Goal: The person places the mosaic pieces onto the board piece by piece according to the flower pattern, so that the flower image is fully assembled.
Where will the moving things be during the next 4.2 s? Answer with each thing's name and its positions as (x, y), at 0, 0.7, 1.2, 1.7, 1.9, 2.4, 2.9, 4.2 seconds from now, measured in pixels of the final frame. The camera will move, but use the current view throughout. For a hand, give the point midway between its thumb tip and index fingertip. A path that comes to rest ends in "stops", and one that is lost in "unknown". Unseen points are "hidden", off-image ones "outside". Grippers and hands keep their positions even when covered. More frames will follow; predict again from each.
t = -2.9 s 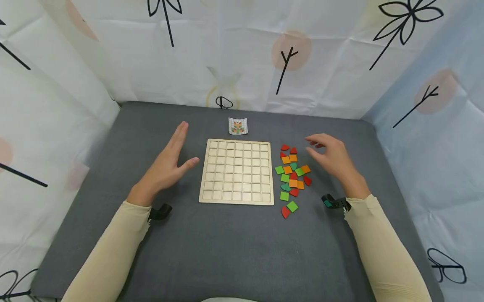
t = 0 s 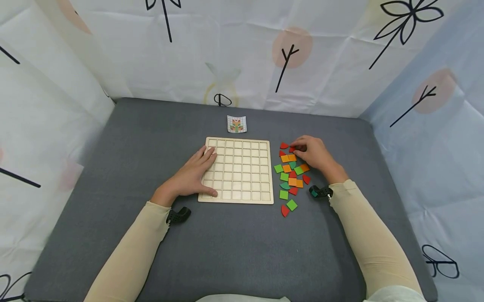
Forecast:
red quarter-circle tile: (292, 149) (290, 146) (285, 144) (277, 144) (274, 143) (265, 143) (257, 145) (247, 151)
right hand: (292, 149) (290, 147) (284, 146) (276, 146) (273, 145) (265, 145) (257, 145) (244, 153)

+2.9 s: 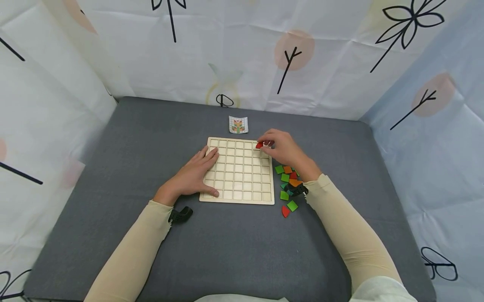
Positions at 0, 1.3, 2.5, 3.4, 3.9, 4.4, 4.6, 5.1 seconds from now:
red quarter-circle tile: (259, 145) (249, 152) stops
right hand: (259, 146) (246, 154) (247, 155) (268, 142) (280, 142) (283, 150) (283, 153) (281, 157)

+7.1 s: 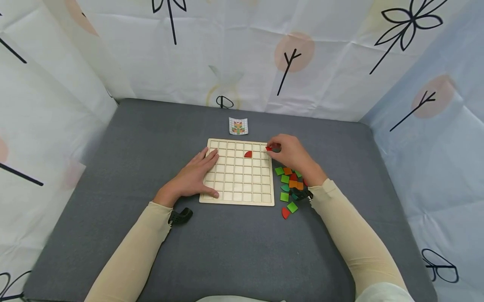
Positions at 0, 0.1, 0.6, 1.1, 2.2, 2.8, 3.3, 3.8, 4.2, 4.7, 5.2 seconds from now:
red triangle tile: (269, 148) (268, 148) (259, 148) (251, 149) (240, 151) stops
right hand: (266, 152) (265, 151) (256, 151) (249, 152) (237, 154) (237, 154) (237, 154) (239, 152) (244, 149) (252, 147) (260, 146)

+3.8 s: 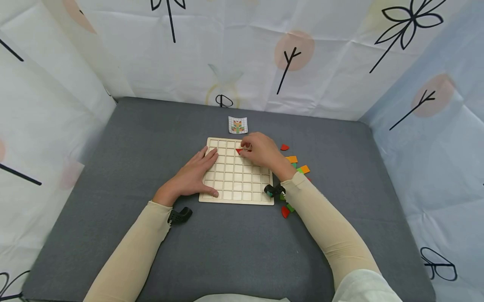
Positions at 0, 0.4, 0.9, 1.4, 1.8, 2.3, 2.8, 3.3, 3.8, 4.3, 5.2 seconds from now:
right hand: (239, 151) (244, 148) (252, 146) (260, 145) (267, 143) (277, 143) (282, 142) (285, 143) (285, 145) (282, 148) (279, 147)

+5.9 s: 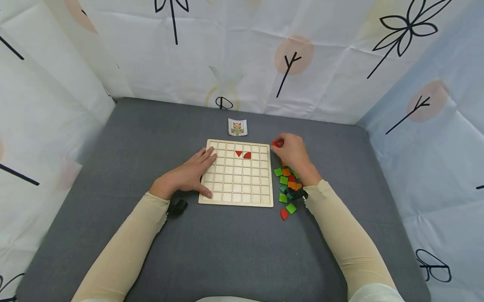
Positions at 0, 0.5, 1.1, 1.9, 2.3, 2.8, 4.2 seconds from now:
red quarter-circle tile: (275, 143) (264, 143) (252, 146) (239, 149) (234, 150) (230, 152) (229, 154)
right hand: (272, 146) (260, 145) (247, 147) (235, 151) (230, 151) stops

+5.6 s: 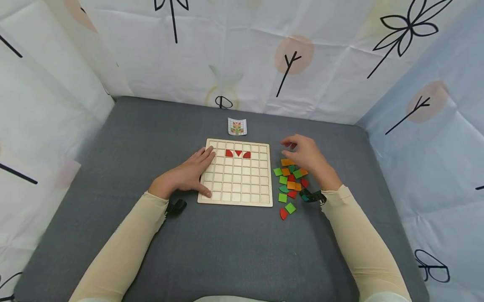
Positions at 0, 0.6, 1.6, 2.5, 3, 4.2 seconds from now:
orange square tile: (284, 162) (284, 162) (284, 161) (283, 160) (276, 158) (253, 155)
right hand: (281, 148) (287, 158) (283, 163) (281, 161) (273, 160) (251, 157)

